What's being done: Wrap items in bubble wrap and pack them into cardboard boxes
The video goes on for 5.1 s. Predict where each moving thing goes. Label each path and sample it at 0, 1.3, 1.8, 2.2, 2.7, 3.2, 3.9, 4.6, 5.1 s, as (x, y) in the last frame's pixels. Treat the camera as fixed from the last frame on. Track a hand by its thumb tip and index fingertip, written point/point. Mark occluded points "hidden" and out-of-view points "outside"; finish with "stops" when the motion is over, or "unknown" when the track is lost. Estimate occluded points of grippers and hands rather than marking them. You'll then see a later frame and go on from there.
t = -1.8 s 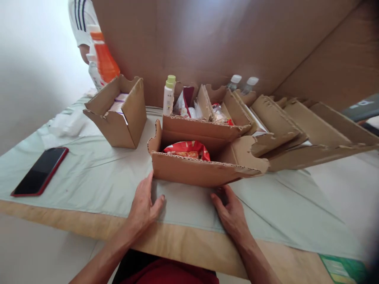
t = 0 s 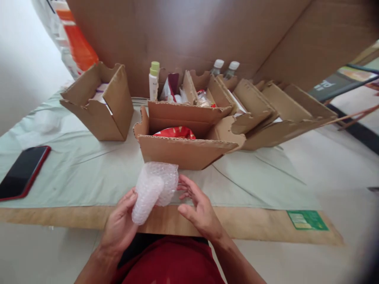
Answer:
long bubble wrap strip: (155, 188) (195, 190) (211, 198) (178, 188) (179, 186) (177, 190) (137, 199) (125, 180) (124, 180)
left hand: (139, 191)/(144, 188) (135, 189)/(139, 184) (159, 194)/(163, 198) (130, 177)/(130, 163) (161, 210)/(163, 186) (131, 195)/(125, 183) (110, 147)/(111, 140) (118, 205)/(113, 188) (124, 212)/(114, 191)
right hand: (175, 206)/(176, 178) (245, 182)/(241, 180) (254, 185)/(250, 186) (232, 178)/(233, 174) (177, 204)/(172, 188) (219, 185)/(218, 173) (157, 252)/(155, 209) (155, 208)/(154, 184) (147, 204)/(137, 204)

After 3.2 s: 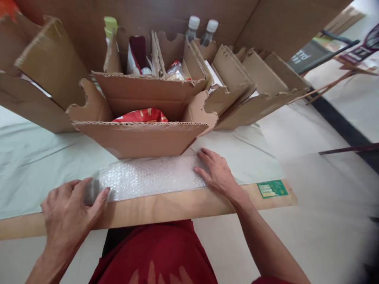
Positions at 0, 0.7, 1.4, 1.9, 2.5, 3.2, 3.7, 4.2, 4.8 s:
long bubble wrap strip: (151, 177) (110, 190) (99, 171) (94, 173) (94, 179) (99, 190) (98, 188) (133, 214) (196, 67)
left hand: (101, 190)/(93, 178) (58, 139)/(63, 130) (83, 204)/(75, 186) (89, 210)/(70, 191) (92, 214)/(85, 201) (83, 210)/(78, 194) (78, 218)/(77, 203) (126, 220)/(130, 208) (111, 140)/(106, 121)
right hand: (196, 166)/(196, 155) (131, 242)/(128, 200) (120, 203)/(121, 176) (120, 197)/(109, 199) (112, 200)/(107, 200) (107, 200)/(102, 191) (105, 190)/(98, 184) (126, 235)/(118, 190) (200, 90)/(206, 83)

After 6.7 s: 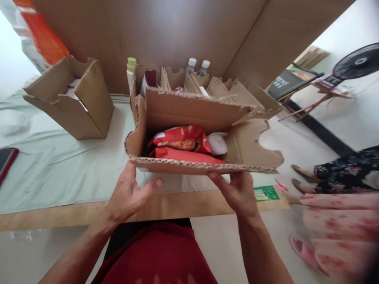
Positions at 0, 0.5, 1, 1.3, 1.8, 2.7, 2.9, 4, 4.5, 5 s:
cardboard box with red snack bags: (192, 140) (184, 141) (81, 155) (76, 153) (98, 128) (95, 90) stops
cardboard box with tissue packs: (74, 101) (74, 101) (74, 101) (74, 101) (74, 101) (74, 101) (74, 101) (89, 164) (127, 138) (134, 127)
left hand: (153, 174)/(141, 150) (156, 176)/(144, 157) (118, 210)/(80, 194) (121, 211)/(84, 196) (134, 191)/(107, 171) (135, 184)/(138, 172) (128, 188)/(131, 178) (61, 201)/(19, 188) (108, 168)/(97, 150) (111, 176)/(108, 160)
right hand: (201, 167)/(206, 162) (198, 165)/(203, 159) (126, 143)/(134, 114) (122, 132)/(131, 111) (140, 134)/(136, 131) (130, 146)/(123, 135) (126, 146)/(119, 136) (161, 150)/(158, 137) (160, 162)/(164, 150) (173, 162)/(173, 155)

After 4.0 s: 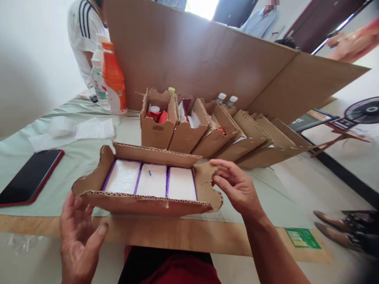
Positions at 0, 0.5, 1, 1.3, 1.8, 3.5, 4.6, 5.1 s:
cardboard box with tissue packs: (151, 183) (184, 161) (194, 154) stops
flat bubble wrap sheet: (96, 129) (96, 129) (96, 129) (96, 129) (107, 127) (166, 205) (173, 211) (168, 205)
left hand: (105, 215)/(72, 194) (150, 187)/(140, 166) (144, 194)/(141, 176) (114, 157)/(114, 150) (114, 133)/(112, 135) unknown
right hand: (211, 178)/(208, 165) (198, 187)/(198, 175) (202, 188)/(200, 179) (202, 187)/(200, 179) (204, 188)/(200, 180) (173, 222)/(174, 214) (189, 212)/(194, 206) (189, 202)/(189, 196)

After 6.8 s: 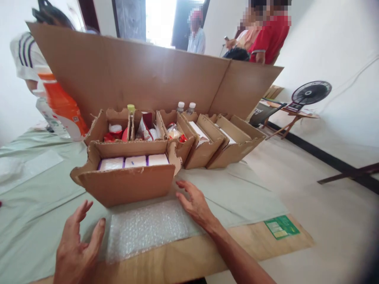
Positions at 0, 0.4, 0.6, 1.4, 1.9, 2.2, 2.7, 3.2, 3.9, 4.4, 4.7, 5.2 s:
flat bubble wrap sheet: (147, 227) (148, 219) (144, 222) (144, 224) (149, 227) (153, 221) (151, 225) (154, 224) (126, 172) (132, 158) stops
left hand: (105, 214)/(93, 197) (127, 233)/(134, 224) (126, 232)/(131, 226) (105, 226)/(105, 227) (99, 256)/(109, 250) (131, 232)/(138, 230) (118, 231)/(110, 229) (123, 236)/(113, 214) (82, 214)/(65, 188) (107, 160)/(81, 167) unknown
right hand: (177, 191)/(173, 183) (137, 240)/(131, 232) (161, 234)/(155, 220) (178, 205)/(174, 208) (196, 229)/(184, 228) (154, 240)/(146, 233) (185, 211)/(185, 203) (185, 220)/(181, 198) (195, 192)/(178, 187) (165, 160)/(167, 170) (161, 161)/(153, 165) (144, 152)/(163, 164)

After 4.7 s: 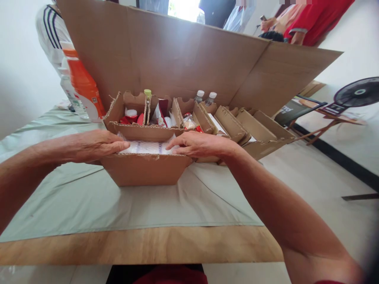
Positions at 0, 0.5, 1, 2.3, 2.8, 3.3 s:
cardboard box with tissue packs: (146, 158) (146, 158) (146, 158) (157, 187) (34, 179) (64, 149)
right hand: (176, 152)/(166, 155) (161, 141)/(178, 155) (209, 162)/(207, 153) (193, 203)/(193, 176) (92, 155)/(96, 140) (110, 184)/(106, 180)

